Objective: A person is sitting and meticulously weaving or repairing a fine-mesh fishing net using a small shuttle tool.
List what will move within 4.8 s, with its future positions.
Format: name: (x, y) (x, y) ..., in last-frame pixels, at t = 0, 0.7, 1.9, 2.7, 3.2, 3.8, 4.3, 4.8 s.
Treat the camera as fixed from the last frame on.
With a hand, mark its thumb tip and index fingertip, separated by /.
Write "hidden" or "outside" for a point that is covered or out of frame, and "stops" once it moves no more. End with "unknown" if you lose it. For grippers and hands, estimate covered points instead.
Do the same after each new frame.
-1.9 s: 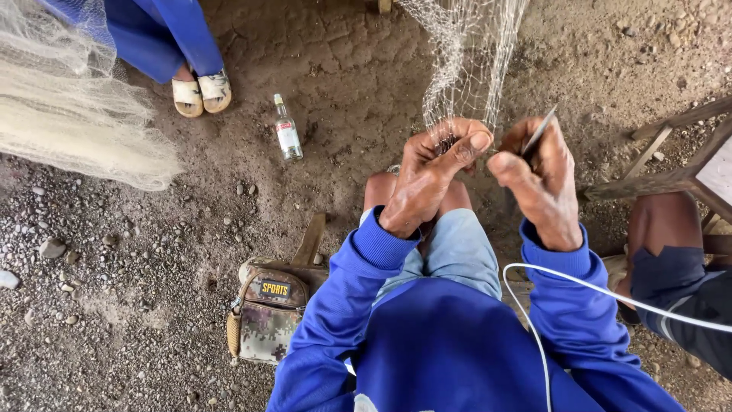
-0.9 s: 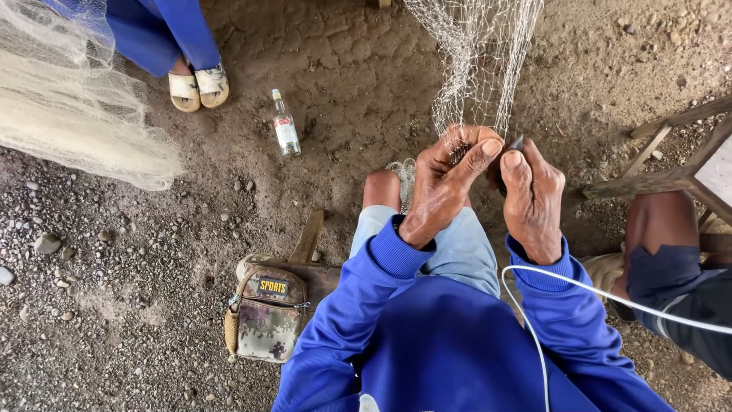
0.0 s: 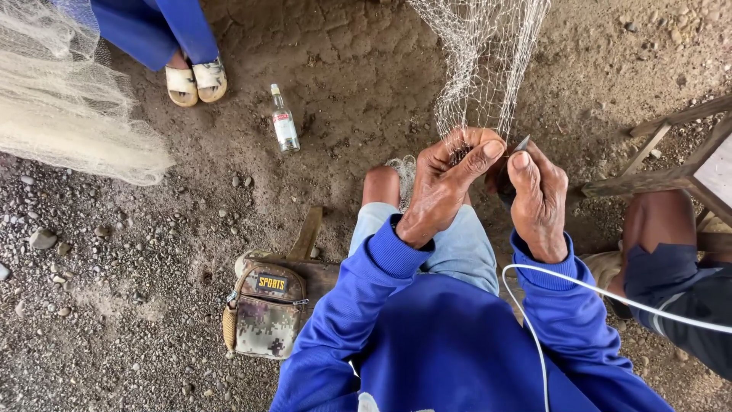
small dark-handled knife: (516, 156) (514, 157) (520, 183) (532, 150) (520, 149) (514, 151) stops
left hand: (500, 144)/(498, 156) (500, 144)/(497, 157) (496, 131)/(498, 136) (496, 133)/(495, 145) (498, 137)/(503, 136) (504, 144)/(507, 141) (500, 145)/(503, 146) (499, 145)/(499, 150)
right hand: (523, 154)/(507, 177) (523, 157)/(510, 185) (502, 153)/(499, 161) (536, 139)/(505, 142) (515, 162)/(508, 165) (524, 157)/(503, 171) (522, 154)/(498, 170) (524, 156)/(503, 180)

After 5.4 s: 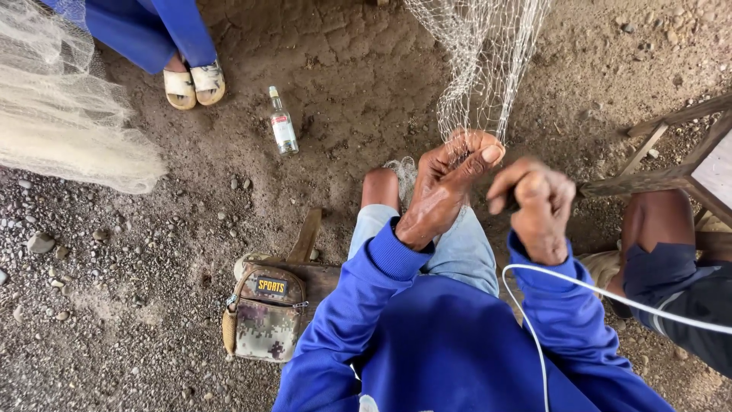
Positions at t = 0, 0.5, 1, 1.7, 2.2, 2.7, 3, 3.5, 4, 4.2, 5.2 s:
white fine-mesh fishing net: (483, 63) (484, 61) (501, 52) (502, 48) (501, 43) (483, 43) (484, 45) (490, 48) (490, 50) (488, 53) (483, 62)
small dark-handled knife: (512, 178) (510, 198) (512, 199) (547, 163) (542, 163) (494, 182) (518, 167) (522, 143) (521, 146) (519, 149) (516, 158)
left hand: (498, 146)/(504, 155) (495, 145)/(495, 153) (512, 126)/(517, 125) (520, 128)/(512, 151) (523, 132)/(515, 150) (497, 129)/(501, 137) (500, 131)/(504, 128) (509, 137)/(511, 131) (509, 137)/(508, 144) (507, 134)/(502, 148) (508, 147)/(500, 159)
right hand: (516, 175)/(489, 202) (514, 143)/(510, 148) (524, 142)/(520, 158) (524, 141)/(526, 149) (522, 140)/(525, 152) (510, 141)/(493, 150) (552, 150)/(522, 156) (511, 154)/(509, 159) (529, 155)/(508, 168) (529, 154)/(502, 173) (521, 162)/(498, 156)

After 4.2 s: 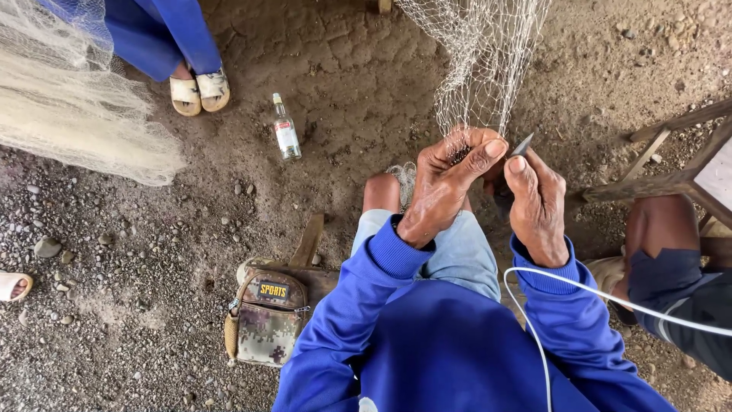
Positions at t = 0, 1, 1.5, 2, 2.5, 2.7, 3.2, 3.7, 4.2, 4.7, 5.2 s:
white fine-mesh fishing net: (482, 63) (476, 72) (476, 72) (476, 72) (470, 68) (470, 68) (488, 62) (499, 54) (480, 59) (488, 61) (485, 66)
small dark-handled knife: (516, 154) (513, 164) (512, 164) (516, 161) (519, 157) (527, 166) (540, 168) (553, 154) (543, 155) (524, 151) (519, 152)
left hand: (501, 141)/(497, 154) (502, 153)/(494, 165) (501, 161)/(493, 175) (496, 155)/(490, 173) (485, 161)/(482, 173) (483, 157)/(481, 170) (500, 142)/(503, 139) (520, 126)/(512, 145) (499, 144)/(507, 149) (505, 151)/(511, 147) (503, 151)/(508, 155)
right hand: (525, 160)/(500, 178) (518, 168)/(495, 162) (517, 167)/(492, 162) (502, 204)/(477, 233) (501, 134)/(494, 124) (502, 143)/(501, 142) (515, 149)/(517, 157) (513, 143)/(518, 157) (563, 138)/(511, 167) (512, 167)/(512, 170) (532, 154)/(504, 178)

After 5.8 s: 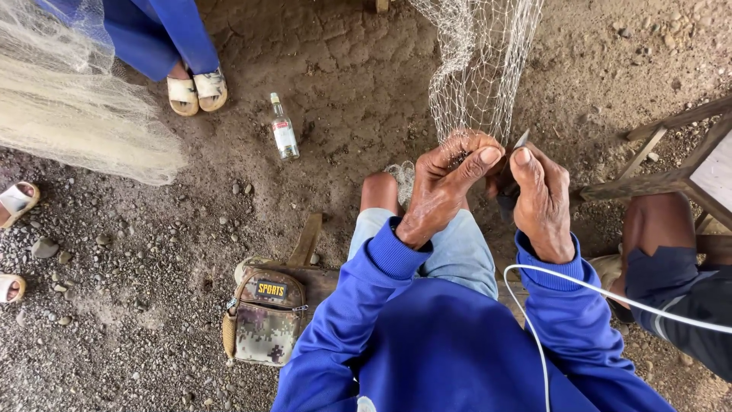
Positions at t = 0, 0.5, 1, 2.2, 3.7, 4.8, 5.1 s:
white fine-mesh fishing net: (476, 66) (478, 65) (477, 65) (477, 70) (475, 63) (458, 62) (467, 63)
small dark-handled knife: (516, 151) (515, 151) (510, 159) (507, 161) (504, 197) (519, 162) (519, 153)
left hand: (498, 152)/(501, 156) (495, 155)/(500, 156) (492, 158)/(499, 161) (491, 159)/(498, 159) (492, 142)/(491, 146) (477, 142)/(481, 154) (485, 144)/(492, 148)
right hand: (529, 151)/(497, 179) (501, 166)/(494, 170) (517, 155)/(491, 180) (516, 164)/(488, 166) (499, 157)/(500, 166) (531, 146)/(527, 149) (534, 159)/(511, 167)

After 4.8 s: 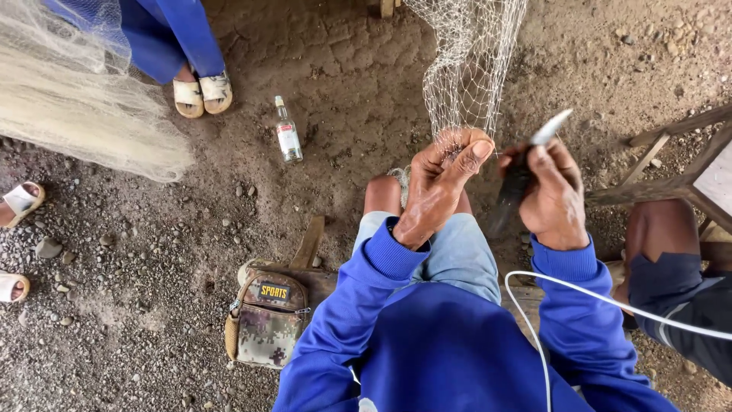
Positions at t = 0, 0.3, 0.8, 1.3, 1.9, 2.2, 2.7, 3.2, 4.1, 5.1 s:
white fine-mesh fishing net: (467, 66) (475, 68) (479, 70) (478, 71) (476, 72) (476, 72) (479, 74) (483, 77) (470, 69) (485, 58)
small dark-handled knife: (524, 166) (524, 157) (518, 153) (513, 161) (511, 165) (511, 165) (511, 170) (511, 164) (525, 168) (538, 169)
left hand: (485, 145)/(488, 157) (492, 148)/(498, 151) (496, 157)/(501, 155) (496, 154)/(503, 165) (495, 151)/(499, 163) (496, 152)/(501, 163) (499, 155)/(501, 167) (502, 159)/(504, 182) (484, 155)/(485, 171) (510, 137)/(503, 124)
right hand: (536, 150)/(533, 153) (539, 163)/(516, 171) (520, 160)/(503, 163) (526, 163)/(507, 184) (518, 158)/(500, 181) (518, 160)/(495, 179) (515, 161)/(492, 176) (514, 170)/(487, 189) (502, 150)/(499, 146) (509, 148)/(510, 156)

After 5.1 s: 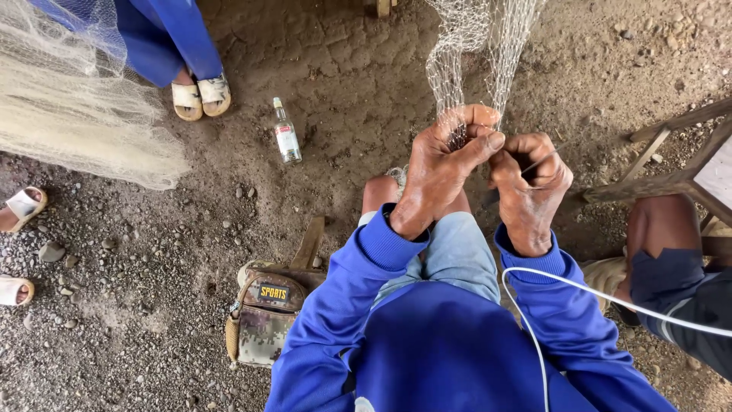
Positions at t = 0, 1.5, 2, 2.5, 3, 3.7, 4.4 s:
white fine-mesh fishing net: (475, 57) (472, 65) (458, 61) (461, 64) (462, 68) (458, 73) (465, 75)
small dark-handled knife: (531, 167) (528, 174) (511, 159) (505, 149) (504, 150) (505, 152) (502, 159)
left hand: (500, 136)/(494, 123) (491, 137)/(494, 157) (482, 136)/(484, 158) (482, 143)/(485, 158) (482, 142)/(479, 164) (482, 143)/(476, 165) (488, 148)/(489, 173)
right hand: (501, 147)/(502, 155) (496, 154)/(499, 164) (518, 148)/(486, 179) (488, 162)/(494, 163) (509, 159)/(493, 175) (513, 161)/(496, 183) (519, 159)/(492, 183)

